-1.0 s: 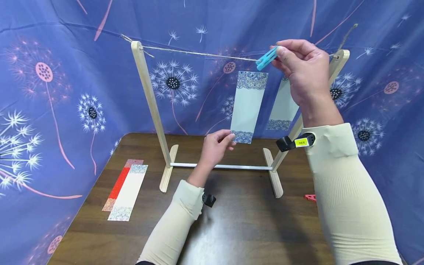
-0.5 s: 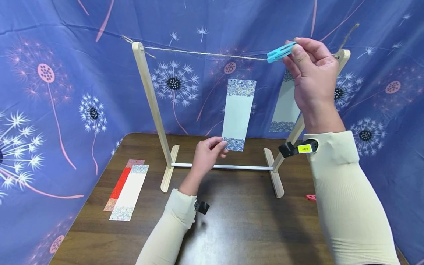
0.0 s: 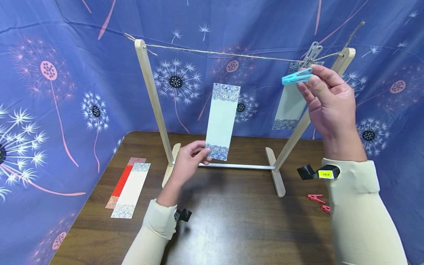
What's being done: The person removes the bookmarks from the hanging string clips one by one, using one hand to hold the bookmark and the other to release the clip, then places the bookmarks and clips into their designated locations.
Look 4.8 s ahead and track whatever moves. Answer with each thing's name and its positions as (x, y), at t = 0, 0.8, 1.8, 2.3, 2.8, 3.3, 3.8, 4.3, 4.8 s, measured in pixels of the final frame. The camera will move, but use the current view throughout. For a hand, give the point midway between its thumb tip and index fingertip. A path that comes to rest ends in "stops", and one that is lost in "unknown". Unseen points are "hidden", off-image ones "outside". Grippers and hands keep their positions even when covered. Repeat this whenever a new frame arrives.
white bookmark with blue patterned ends: (222, 122) (180, 146) (135, 178) (135, 189) (136, 193) (138, 194) (138, 194) (137, 195) (135, 196)
turquoise clothespin: (297, 77) (317, 122) (343, 159) (352, 181) (345, 198) (341, 207) (339, 208) (338, 209) (336, 209)
left hand: (213, 149) (169, 173) (123, 201) (121, 210) (122, 213) (125, 213) (124, 214) (122, 216) (120, 217)
right hand: (318, 71) (336, 118) (362, 159) (371, 184) (363, 202) (358, 211) (356, 212) (354, 212) (357, 214)

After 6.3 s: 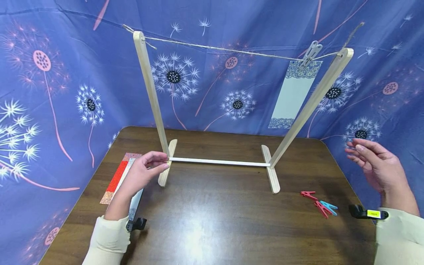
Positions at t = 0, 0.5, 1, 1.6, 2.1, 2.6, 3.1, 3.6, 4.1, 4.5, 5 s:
white bookmark with blue patterned ends: (293, 96) (293, 96) (293, 96) (293, 96) (293, 96) (293, 96) (293, 96) (293, 96) (281, 97) (285, 99) (274, 107)
light gray clothespin: (310, 54) (310, 54) (310, 54) (310, 54) (310, 54) (307, 53) (303, 55) (303, 57) (304, 57) (305, 56) (323, 48)
left hand: (170, 163) (196, 145) (224, 135) (249, 125) (261, 121) (270, 120) (274, 118) (262, 113) (265, 118) (267, 122) (256, 132)
right hand: (362, 144) (364, 107) (358, 83) (347, 62) (338, 48) (324, 41) (314, 42) (314, 41) (318, 41) (324, 41) (347, 36)

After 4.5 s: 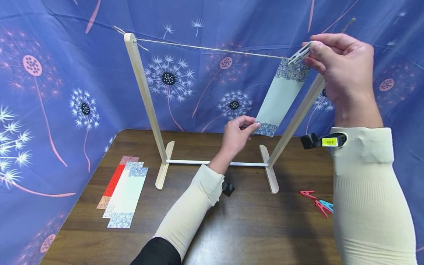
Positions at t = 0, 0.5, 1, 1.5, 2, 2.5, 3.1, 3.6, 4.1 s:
white bookmark with blue patterned ends: (280, 99) (268, 107) (241, 116) (177, 137) (132, 158) (124, 183) (128, 194) (129, 198) hidden
light gray clothespin: (300, 54) (318, 45) (347, 49) (360, 97) (352, 146) (340, 181) (337, 207) (336, 223) hidden
left hand: (263, 122) (252, 132) (225, 143) (167, 165) (122, 187) (113, 210) (116, 219) (119, 220) unknown
right hand: (318, 38) (342, 33) (377, 40) (389, 91) (374, 142) (360, 180) (353, 212) (353, 225) unknown

